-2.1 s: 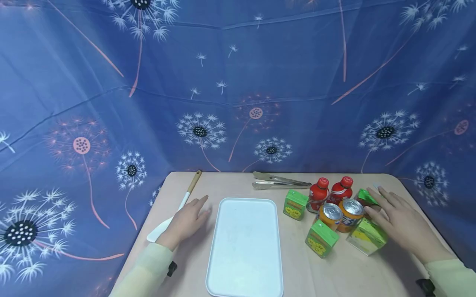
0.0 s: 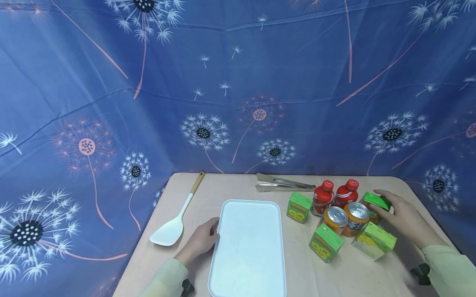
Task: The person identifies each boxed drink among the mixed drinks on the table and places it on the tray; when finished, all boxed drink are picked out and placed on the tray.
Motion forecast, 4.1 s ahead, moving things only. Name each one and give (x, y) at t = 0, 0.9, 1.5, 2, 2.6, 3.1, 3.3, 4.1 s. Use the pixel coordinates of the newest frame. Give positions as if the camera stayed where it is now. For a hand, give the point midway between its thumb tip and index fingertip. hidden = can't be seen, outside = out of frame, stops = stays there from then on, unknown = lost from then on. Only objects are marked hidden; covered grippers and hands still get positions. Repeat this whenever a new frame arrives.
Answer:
green and brown drink carton: (373, 205) (374, 205) (375, 204) (375, 204) (374, 205) (378, 205) (380, 205) (386, 202)
right hand: (378, 198) (383, 203) (383, 203) (382, 203) (381, 202) (387, 201) (390, 199) (401, 193)

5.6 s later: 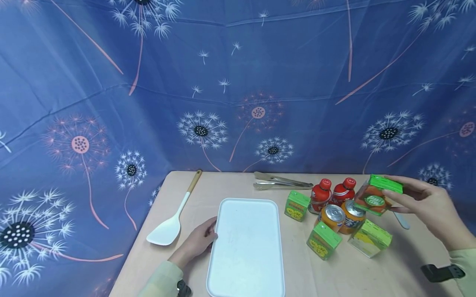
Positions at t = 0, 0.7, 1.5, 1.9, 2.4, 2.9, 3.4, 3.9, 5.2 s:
green and brown drink carton: (377, 195) (356, 195) (333, 193) (321, 193) (307, 193) (297, 192) (283, 191) (271, 193) (242, 203)
right hand: (394, 184) (371, 185) (345, 184) (331, 183) (316, 183) (304, 183) (290, 184) (276, 185) (246, 195)

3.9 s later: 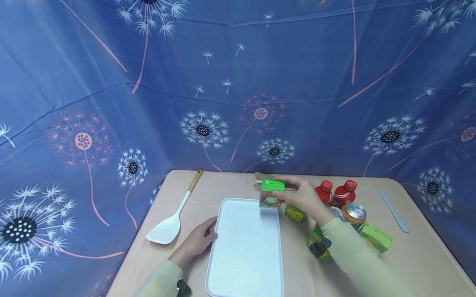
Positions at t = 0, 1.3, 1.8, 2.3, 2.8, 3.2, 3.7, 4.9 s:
green and brown drink carton: (271, 194) (243, 203) (236, 202) stops
right hand: (278, 186) (246, 196) (239, 196) (237, 195) (237, 194) (238, 194) (248, 194) (294, 210)

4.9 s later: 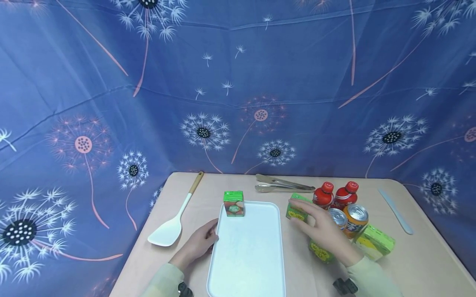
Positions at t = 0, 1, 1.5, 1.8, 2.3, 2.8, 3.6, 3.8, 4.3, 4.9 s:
right hand: (295, 212) (335, 223) (353, 226) (362, 229) (385, 234) (393, 238) stops

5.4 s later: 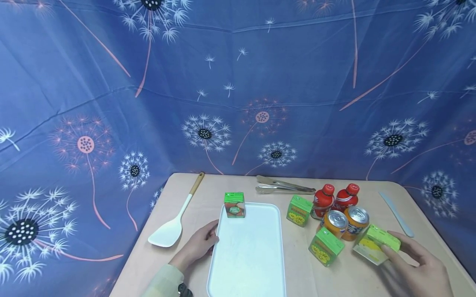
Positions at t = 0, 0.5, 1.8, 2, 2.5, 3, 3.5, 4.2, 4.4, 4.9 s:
lime and yellow drink carton: (376, 245) (379, 243) (365, 233) (363, 232) (346, 229) (328, 223) (315, 221) (290, 223) (284, 223) (269, 223)
right hand: (395, 240) (399, 236) (380, 226) (378, 225) (363, 221) (343, 217) (328, 215) (301, 217) (294, 217) (278, 217)

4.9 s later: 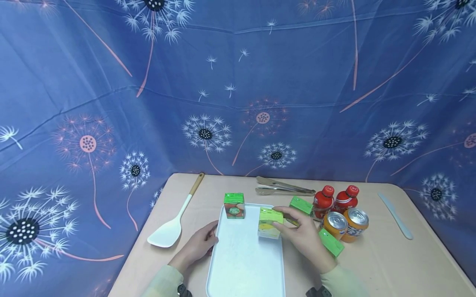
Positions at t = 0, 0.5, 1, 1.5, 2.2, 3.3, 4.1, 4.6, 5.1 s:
lime and yellow drink carton: (270, 224) (259, 226) (247, 228) (239, 229) (233, 229) stops
right hand: (278, 218) (266, 221) (254, 222) (245, 223) (238, 224) (238, 223) (257, 219) (280, 219) (301, 221)

